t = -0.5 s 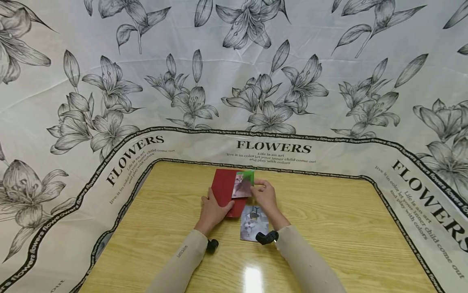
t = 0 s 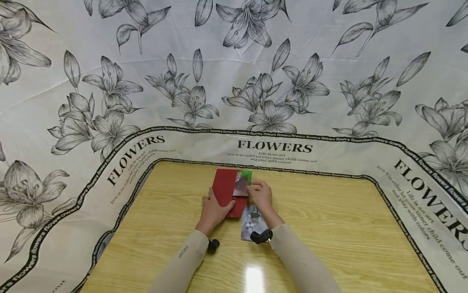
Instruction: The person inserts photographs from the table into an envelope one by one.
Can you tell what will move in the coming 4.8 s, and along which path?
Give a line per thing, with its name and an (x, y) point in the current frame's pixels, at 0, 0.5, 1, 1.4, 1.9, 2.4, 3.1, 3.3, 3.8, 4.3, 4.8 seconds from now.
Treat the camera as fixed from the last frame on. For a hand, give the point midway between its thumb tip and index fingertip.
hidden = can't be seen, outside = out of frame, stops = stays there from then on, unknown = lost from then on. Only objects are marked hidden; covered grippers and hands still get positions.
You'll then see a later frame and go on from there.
right hand: (256, 185) (253, 185) (250, 185) (247, 184) (244, 183) (244, 184) (259, 189) (264, 193) (273, 207) (275, 223) (272, 227)

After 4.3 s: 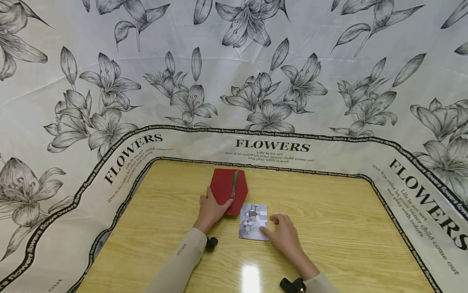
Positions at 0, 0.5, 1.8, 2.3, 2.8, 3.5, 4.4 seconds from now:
gray and white photo: (253, 221) (254, 222) (254, 223) (257, 227) (265, 210) (258, 188) (247, 183)
right hand: (273, 222) (270, 225) (273, 227) (276, 223) (283, 207) (277, 188) (266, 183)

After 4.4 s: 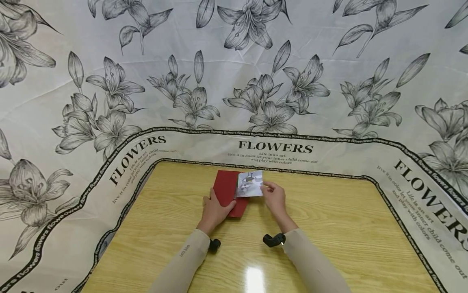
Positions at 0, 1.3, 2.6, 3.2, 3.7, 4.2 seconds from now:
gray and white photo: (249, 184) (241, 185) (238, 185) stops
right hand: (268, 184) (253, 186) (246, 186) (245, 186) (250, 187) (265, 189)

